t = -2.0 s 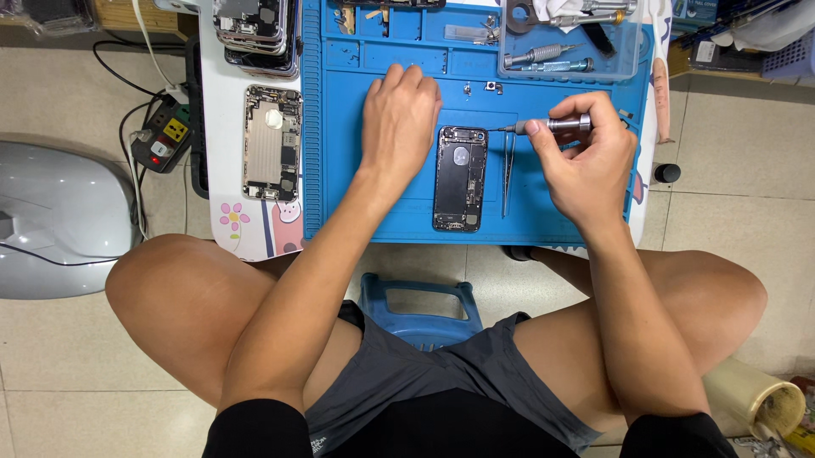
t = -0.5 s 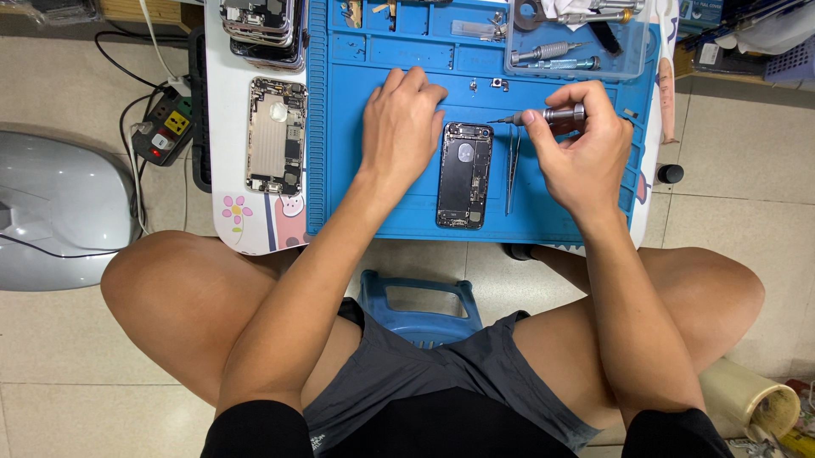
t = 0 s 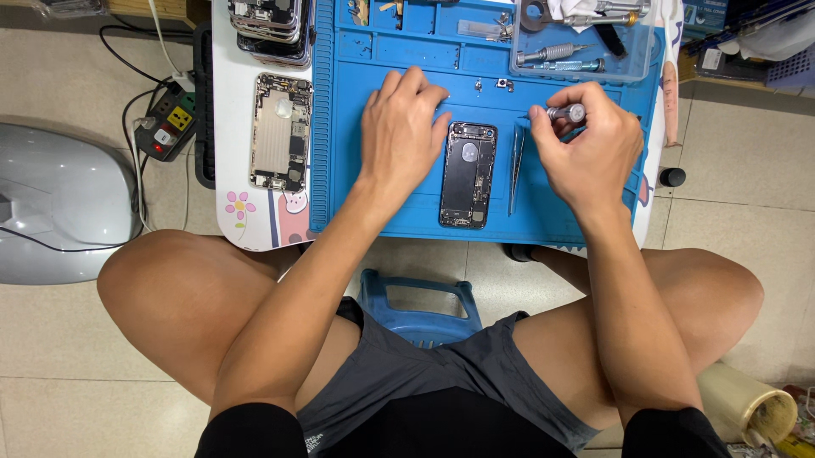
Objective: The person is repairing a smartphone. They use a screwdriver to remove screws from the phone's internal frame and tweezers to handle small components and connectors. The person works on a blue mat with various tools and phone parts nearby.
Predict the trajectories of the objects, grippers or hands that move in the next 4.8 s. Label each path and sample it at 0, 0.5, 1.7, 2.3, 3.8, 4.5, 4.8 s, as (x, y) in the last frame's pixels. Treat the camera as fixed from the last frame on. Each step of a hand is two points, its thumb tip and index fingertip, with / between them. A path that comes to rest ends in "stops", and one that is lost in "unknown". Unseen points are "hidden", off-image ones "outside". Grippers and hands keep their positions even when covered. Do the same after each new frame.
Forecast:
gray precision screwdriver: (558, 114) (544, 109) (533, 115) (533, 110) (502, 136) (494, 141) (491, 142)
left hand: (446, 116)/(442, 97) (459, 138)/(452, 132) (470, 164)/(453, 141) (465, 228)/(458, 212) (436, 153)/(451, 148) (443, 152)/(452, 146) (446, 151)/(452, 146)
right hand: (536, 106)/(552, 110) (527, 104)/(530, 113) (517, 111)/(518, 108) (527, 103)/(517, 97) (497, 132)/(491, 127) (483, 139)/(476, 135) (481, 142)/(476, 135)

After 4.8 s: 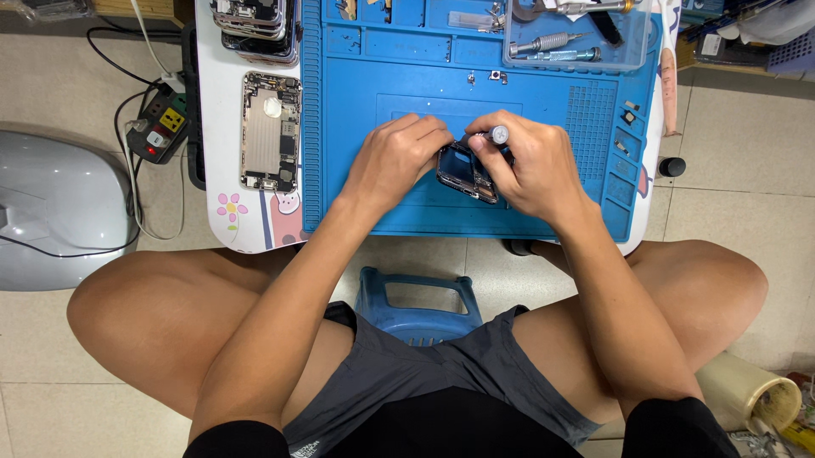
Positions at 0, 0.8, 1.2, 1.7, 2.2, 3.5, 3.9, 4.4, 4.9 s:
gray precision screwdriver: (486, 137) (473, 140) hidden hidden hidden (487, 130) (485, 132) (485, 132) (499, 123)
right hand: (475, 137)/(470, 131) (463, 144)/(462, 136) (463, 137)/(478, 143) (463, 132)/(465, 133) (472, 134)/(468, 123) (476, 133)/(480, 115) (475, 136)/(475, 117) (475, 135)/(477, 117) (458, 126)/(463, 124)

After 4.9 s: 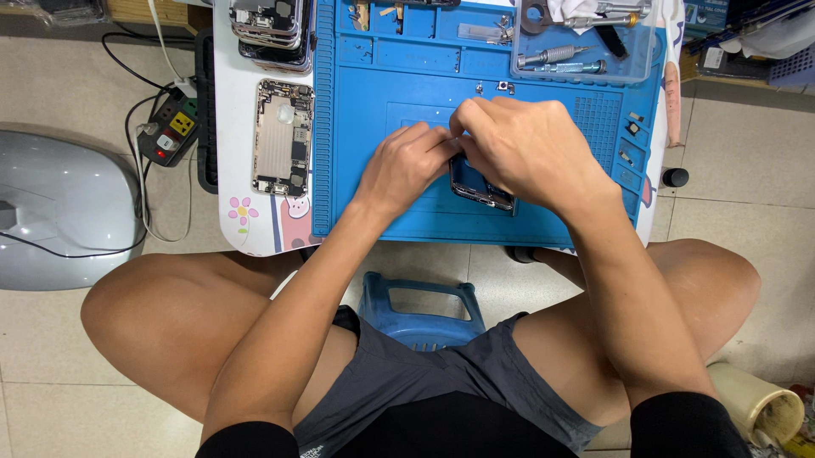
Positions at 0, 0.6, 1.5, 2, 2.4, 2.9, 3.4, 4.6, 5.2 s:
black phone housing: (481, 182) (476, 181) (449, 173) (438, 150) (438, 143) (443, 125) (432, 123) (420, 159) (415, 135)
gray precision screwdriver: (507, 132) (525, 121) (485, 215) (490, 207) (526, 162) (508, 158) (562, 126) (576, 35) (571, 40)
left hand: (456, 155)/(449, 155) (450, 161)/(459, 150) (453, 159)/(453, 112) (440, 162)/(439, 157) (438, 139)/(407, 172) (453, 158)/(444, 131) (447, 162)/(432, 123) (433, 184)/(416, 156) (427, 162)/(394, 131)
right hand: (467, 135)/(473, 133) (493, 129)/(501, 129) (490, 184)/(494, 194) (464, 181)/(467, 183) (491, 174)/(484, 164) (479, 169)/(477, 164) (537, 116)/(538, 135) (595, 58)/(585, 37) (529, 173)/(522, 174)

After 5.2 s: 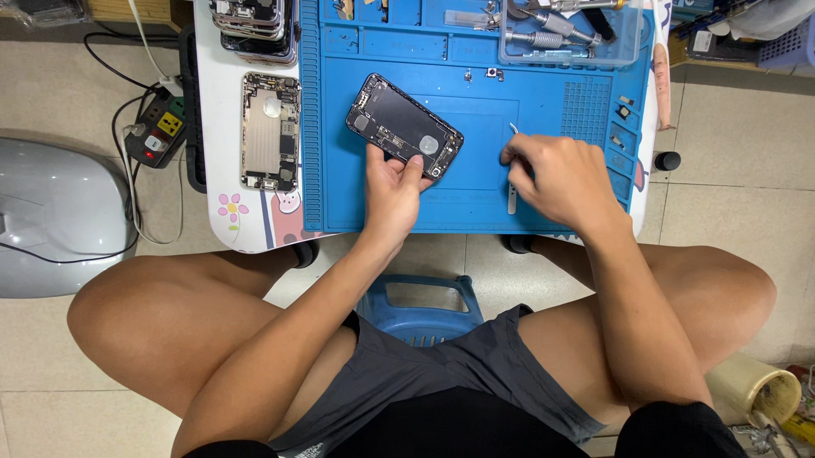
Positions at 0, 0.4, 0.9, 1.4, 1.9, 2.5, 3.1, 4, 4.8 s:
black phone housing: (404, 127) (407, 125) (411, 125) (417, 126) (418, 124) (457, 164) (353, 81) (487, 129) (512, 158)
curved metal tweezers: (513, 172) (511, 164) (521, 138) (496, 147) (502, 142) (595, 111) (562, 115) (527, 126) (553, 132)
left hand: (417, 155)/(383, 124) (418, 156)/(389, 124) (421, 155)/(393, 122) (426, 159)/(405, 129) (425, 158)/(402, 128) (429, 157)/(433, 171) (375, 120)/(342, 86) (461, 159)/(452, 135) (432, 131)/(431, 123)
right hand: (519, 162)/(513, 163) (526, 177)/(514, 157) (517, 142)/(516, 135) (484, 151)/(482, 150) (497, 141)/(494, 141) (572, 101)/(570, 100) (539, 110)/(537, 109) (514, 138)/(519, 154) (540, 154)/(545, 152)

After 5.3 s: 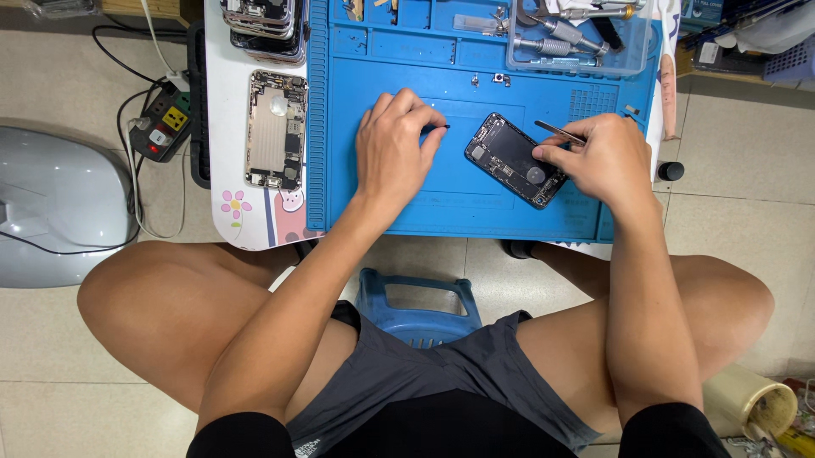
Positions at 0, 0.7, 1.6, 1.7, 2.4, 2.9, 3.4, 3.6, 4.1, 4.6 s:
curved metal tweezers: (563, 135) (509, 119) (495, 112) (493, 111) (544, 48) (540, 68) (494, 95) (492, 91) stops
small metal camera bracket: (446, 126) (459, 124) (451, 112) (450, 112) (437, 92) (438, 83) stops
left hand: (438, 133)/(437, 129) (453, 129)/(459, 125) (443, 109)/(449, 95) (441, 109)/(449, 96) (439, 79)/(446, 80) (437, 76)/(442, 73) (433, 90)/(428, 71) (434, 89)/(431, 76) (437, 94)/(435, 79) (437, 88)/(435, 77)
right hand: (542, 151)/(548, 149) (468, 132)/(464, 123) (455, 121)/(459, 113) (456, 121)/(458, 113) (534, 55)/(505, 46) (536, 56)/(514, 63) (486, 92)/(483, 92) (483, 88)/(484, 87) stops

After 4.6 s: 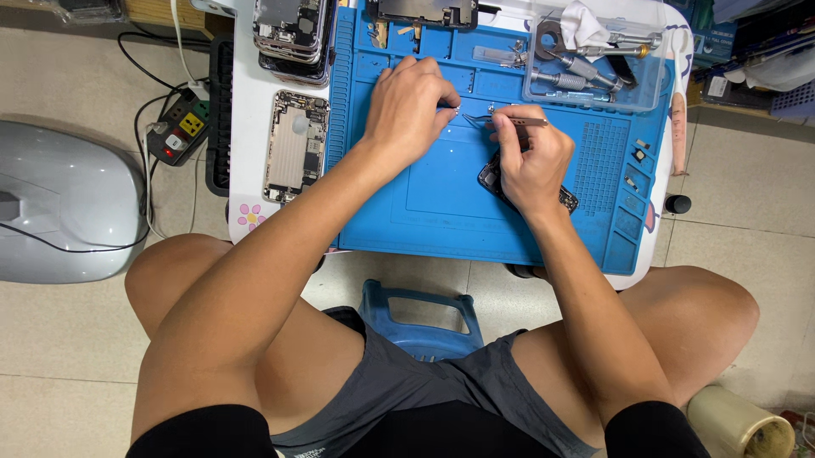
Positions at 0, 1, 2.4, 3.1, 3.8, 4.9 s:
curved metal tweezers: (507, 121) (505, 114) (493, 157) (505, 138) (505, 116) (504, 116)
left hand: (455, 114)/(455, 104) (456, 111)/(455, 101) (416, 109)/(443, 105) (412, 116)/(437, 112) stops
right hand: (502, 114)/(498, 117) (502, 107)/(499, 112) (488, 154)/(484, 157) (504, 132)/(497, 135) (503, 112)/(497, 115) (501, 111)/(494, 118)

